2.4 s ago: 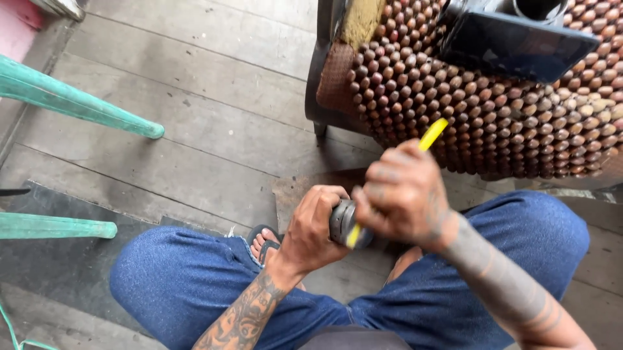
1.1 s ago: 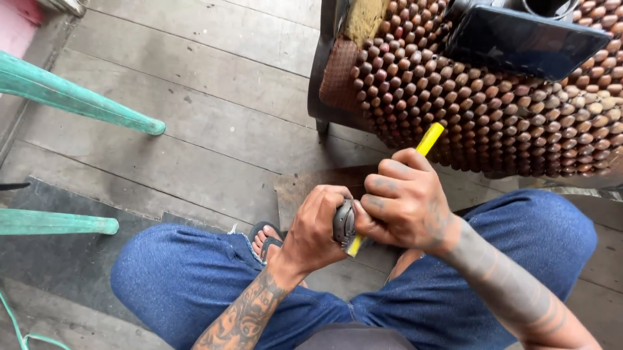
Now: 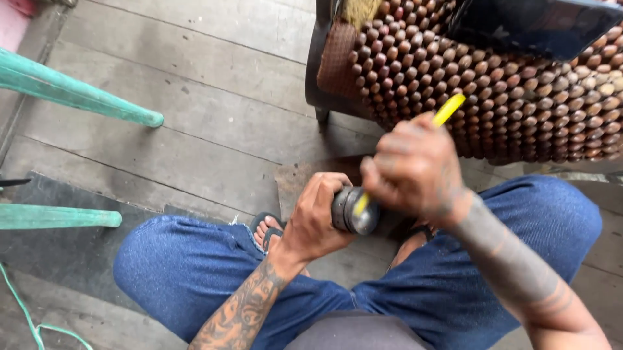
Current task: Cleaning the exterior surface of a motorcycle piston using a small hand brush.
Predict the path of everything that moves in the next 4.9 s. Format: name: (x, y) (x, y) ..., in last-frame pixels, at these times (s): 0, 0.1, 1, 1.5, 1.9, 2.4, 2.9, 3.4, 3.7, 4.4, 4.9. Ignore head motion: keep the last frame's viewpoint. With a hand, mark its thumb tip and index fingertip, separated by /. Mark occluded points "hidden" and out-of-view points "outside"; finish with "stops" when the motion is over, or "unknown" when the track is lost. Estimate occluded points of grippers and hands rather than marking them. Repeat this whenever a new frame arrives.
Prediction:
grey metal piston: (352, 210) (352, 213) (351, 232) (349, 230) (347, 226) (345, 226) (329, 205) (324, 197) (317, 189) (317, 176) (328, 180)
small yellow hand brush: (408, 155) (410, 160) (430, 121) (411, 118) (406, 125) (408, 127) (405, 131) (395, 143) (396, 146) (399, 145) (400, 158)
left hand: (354, 206)/(346, 194) (357, 209)/(347, 196) (359, 234)/(337, 208) (360, 242)/(335, 204) (362, 244)/(337, 196) (361, 239)/(335, 199) (355, 229)/(329, 186) (319, 235)/(344, 176) (300, 209)/(326, 165) (305, 184)/(320, 145) (313, 178)/(326, 160)
right hand: (362, 156)/(394, 177) (365, 157)/(395, 180) (419, 106)/(432, 133) (421, 107)/(430, 133) (418, 116)/(426, 139) (421, 120)/(421, 142) (416, 120)/(414, 148) (401, 131)/(403, 156) (404, 134)/(408, 158) (397, 137)/(404, 156) (378, 163)/(380, 163)

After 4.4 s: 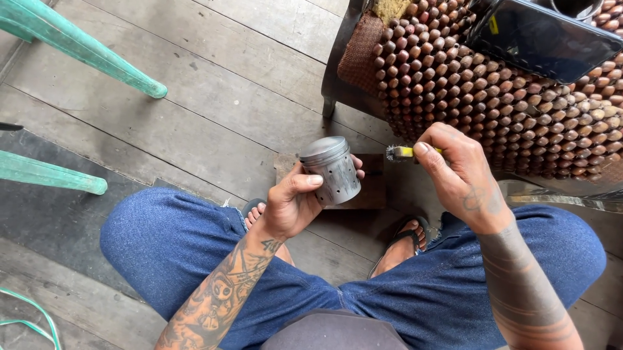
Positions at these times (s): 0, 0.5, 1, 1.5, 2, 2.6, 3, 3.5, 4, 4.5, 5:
grey metal piston: (330, 171) (340, 177) (339, 179) (336, 179) (339, 180) (340, 181) (341, 183) (341, 186) (332, 177) (334, 178) (336, 181)
small yellow hand brush: (419, 152) (419, 164) (401, 179) (397, 185) (404, 184) (410, 181) (409, 182) (410, 180) (414, 170) stops
left hand: (318, 178)/(338, 141) (325, 173)/(340, 157) (327, 178)/(338, 155) (324, 176)/(336, 154) (323, 173)/(341, 160) (323, 165)/(350, 176) (326, 167)/(348, 178) (328, 169)/(349, 181) (318, 168)/(338, 161) (318, 177)/(332, 152) (321, 180)/(335, 155)
right hand: (419, 142)/(422, 163) (397, 166)/(397, 167) (372, 192)/(378, 192) (370, 197)/(373, 196) (374, 191)/(379, 192) (382, 190)/(392, 196) (381, 188)/(394, 195) (384, 186)/(394, 193) (385, 174)/(392, 179) (387, 172)/(393, 174) (390, 176)/(393, 178)

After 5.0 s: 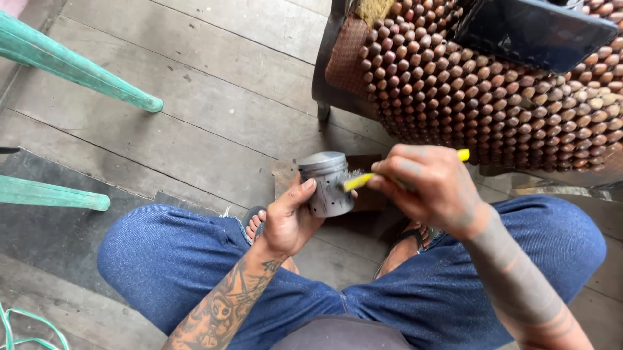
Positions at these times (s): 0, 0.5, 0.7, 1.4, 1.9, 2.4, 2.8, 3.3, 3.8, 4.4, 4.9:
grey metal piston: (326, 184) (326, 181) (324, 181) (326, 187) (328, 189) (322, 189) (317, 189) (315, 187) stops
small yellow hand brush: (404, 170) (405, 171) (401, 163) (388, 177) (396, 173) (397, 169) (385, 183) (388, 181) (390, 174) (407, 169) (397, 172)
left hand: (311, 184)/(324, 158) (313, 184)/(320, 152) (316, 189)/(316, 153) (319, 207)/(322, 167) (320, 212)/(328, 171) (316, 211)/(323, 171) (318, 204)/(319, 169) (315, 200)/(316, 170) (315, 197)/(313, 168) (317, 196)/(315, 168) (312, 196)/(309, 167)
right hand: (375, 178)/(380, 179) (370, 182)/(378, 178) (366, 177)/(373, 171) (354, 202)/(361, 197) (359, 197)/(372, 194) (357, 191)/(378, 192) (350, 206)/(376, 209) (356, 205)/(379, 206) (355, 193)/(378, 199) (365, 184)/(387, 190) (358, 187)/(381, 195)

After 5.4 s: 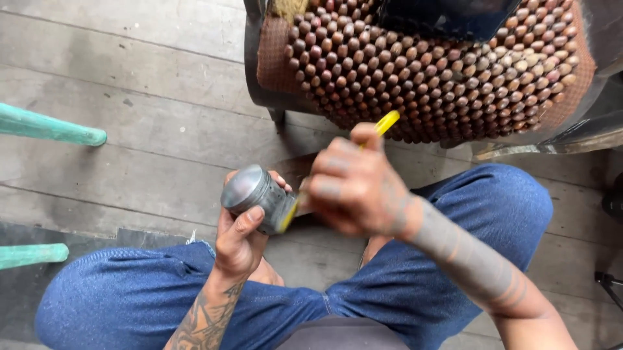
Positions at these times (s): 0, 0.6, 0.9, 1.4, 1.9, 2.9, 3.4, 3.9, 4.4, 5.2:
grey metal piston: (257, 197) (258, 197) (259, 195) (265, 194) (265, 195) (259, 195) (264, 196) (264, 197) (270, 202) (262, 200)
small yellow hand brush: (338, 171) (329, 174) (341, 160) (346, 160) (347, 155) (347, 157) (343, 165) (347, 158) (337, 170) (328, 174)
left hand: (257, 212)/(253, 179) (265, 209)/(256, 180) (264, 208)/(258, 179) (270, 211)/(266, 172) (264, 205)/(264, 170) (263, 205)/(260, 174) (266, 205)/(264, 175) (266, 205)/(266, 176) (266, 208)/(274, 180) (250, 204)/(267, 178)
right hand: (297, 197)/(323, 199) (293, 199)/(319, 200) (301, 185)/(319, 184) (305, 188)/(311, 179) (307, 182)/(312, 174) (303, 183)/(308, 175) (298, 194)/(306, 187) (303, 184)/(309, 178) (299, 200)/(305, 193) (295, 207)/(309, 202)

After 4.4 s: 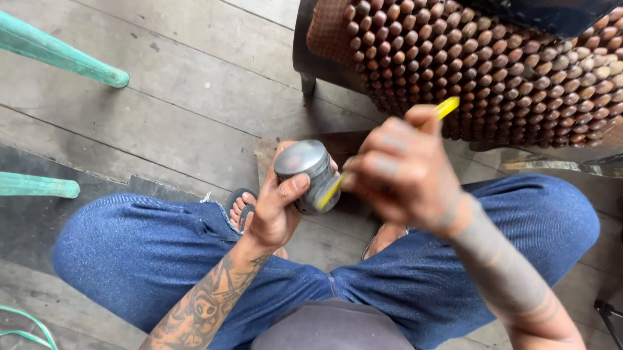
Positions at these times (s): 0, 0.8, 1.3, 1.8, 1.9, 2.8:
small yellow hand brush: (387, 153) (376, 155) (382, 152) (389, 144) (374, 166) (382, 156)
left hand: (303, 181)/(313, 154) (289, 174)/(307, 150) (285, 167)/(304, 143) (285, 170)/(302, 146) (285, 174)/(304, 148) (293, 173)/(311, 155)
right hand: (341, 178)/(348, 171) (336, 185)/(350, 182) (343, 180)/(350, 175) (348, 170)/(357, 164) (331, 194)/(343, 191) (340, 181)/(352, 177)

